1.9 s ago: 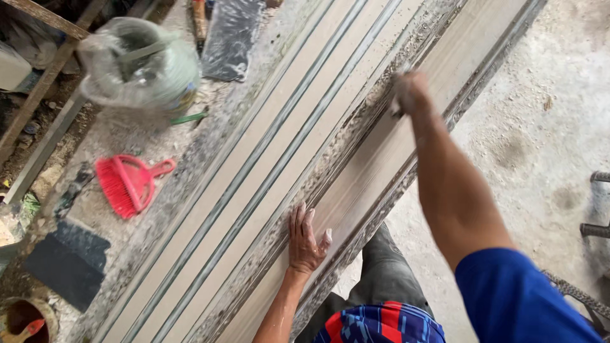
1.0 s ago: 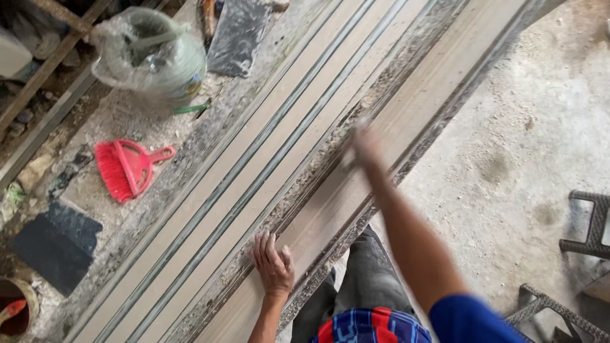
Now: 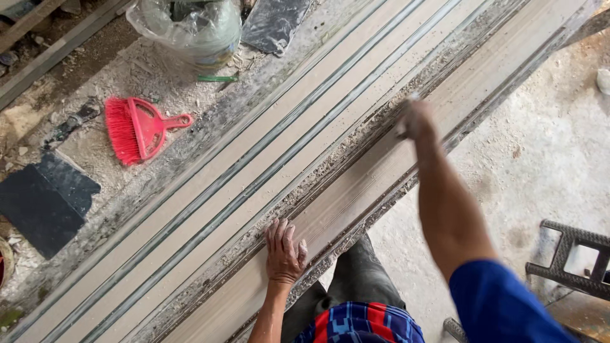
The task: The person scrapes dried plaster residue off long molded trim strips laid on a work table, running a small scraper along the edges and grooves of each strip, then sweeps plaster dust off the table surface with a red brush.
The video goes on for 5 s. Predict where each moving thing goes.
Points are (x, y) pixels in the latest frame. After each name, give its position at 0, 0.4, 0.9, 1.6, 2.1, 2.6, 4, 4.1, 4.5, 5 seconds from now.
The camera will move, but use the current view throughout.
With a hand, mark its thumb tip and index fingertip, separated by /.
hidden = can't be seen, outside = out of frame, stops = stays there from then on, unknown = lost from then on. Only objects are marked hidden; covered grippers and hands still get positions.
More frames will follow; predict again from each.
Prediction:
small metal scraper: (407, 114) (388, 133) (506, 23) (515, 18) (490, 49) (470, 55) (511, 14) (451, 69) outside outside
left hand: (301, 242)/(291, 225) (296, 239)/(283, 225) (410, 139)/(397, 119) (428, 129)/(411, 114) (420, 131)/(409, 113) (409, 138)/(400, 118) (400, 135)/(395, 112) (399, 136)/(394, 112) (400, 129)/(388, 108) (399, 188)/(382, 179)
right hand: (398, 101)/(393, 107) (388, 114)/(382, 121) outside/(495, 8) outside/(499, 8) (488, 23)/(481, 27) (482, 24)/(480, 30) outside (472, 37)/(458, 44) outside outside

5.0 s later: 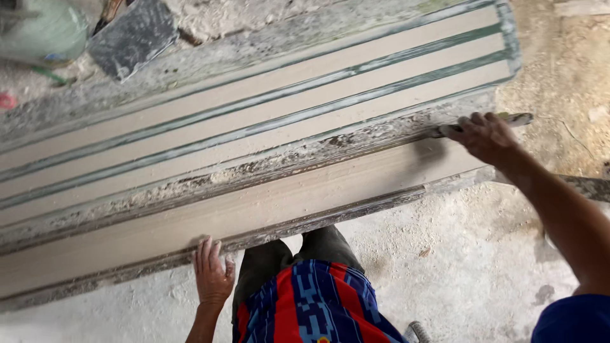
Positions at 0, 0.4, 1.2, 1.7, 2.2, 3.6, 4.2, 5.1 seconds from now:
small metal scraper: (474, 126) (449, 130) (177, 163) (21, 192) outside outside outside outside
left hand: (228, 257)/(217, 242) (217, 285)/(201, 274) outside outside outside outside outside outside
right hand: (463, 132)/(441, 128) (446, 135)/(411, 137) (165, 174)/(168, 167) (1, 209)/(2, 205) outside outside outside outside

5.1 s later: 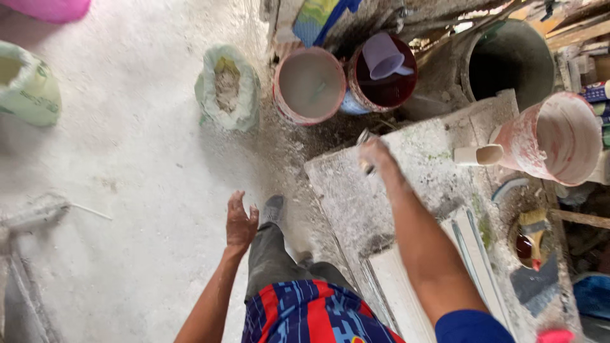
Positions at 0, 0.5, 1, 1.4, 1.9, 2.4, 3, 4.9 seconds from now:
small metal scraper: (366, 152) (333, 269) (410, 311) (437, 306) (449, 324) stops
red hand brush: (555, 336) (555, 336) (555, 336) (555, 336) (555, 336) (555, 336) outside (363, 235)
left hand: (254, 203)/(241, 187) (261, 223)/(250, 230) (341, 214)/(335, 210) (344, 245)/(343, 228) (340, 271)/(352, 243) (317, 300)/(337, 259) (316, 304)/(337, 260) unknown
right hand: (359, 145)/(357, 151) (326, 269)/(328, 278) (402, 318)/(410, 309) (433, 310)/(435, 297) (443, 326)/(457, 316) outside outside (368, 228)/(384, 221)

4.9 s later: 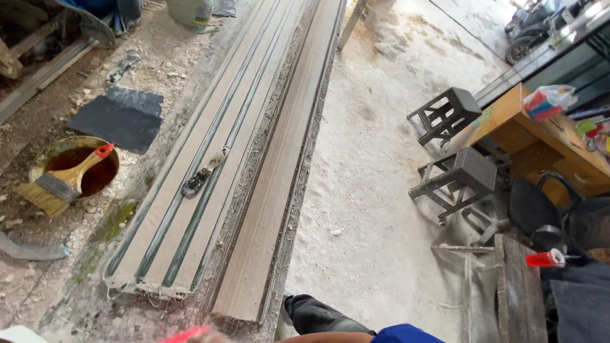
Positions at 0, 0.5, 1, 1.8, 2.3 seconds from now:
red hand brush: (186, 335) (221, 302) (228, 339) (224, 293) outside
right hand: (173, 339)/(151, 326) (220, 318)/(205, 297) outside/(214, 341) (239, 321)/(223, 304) (211, 338)/(191, 335)

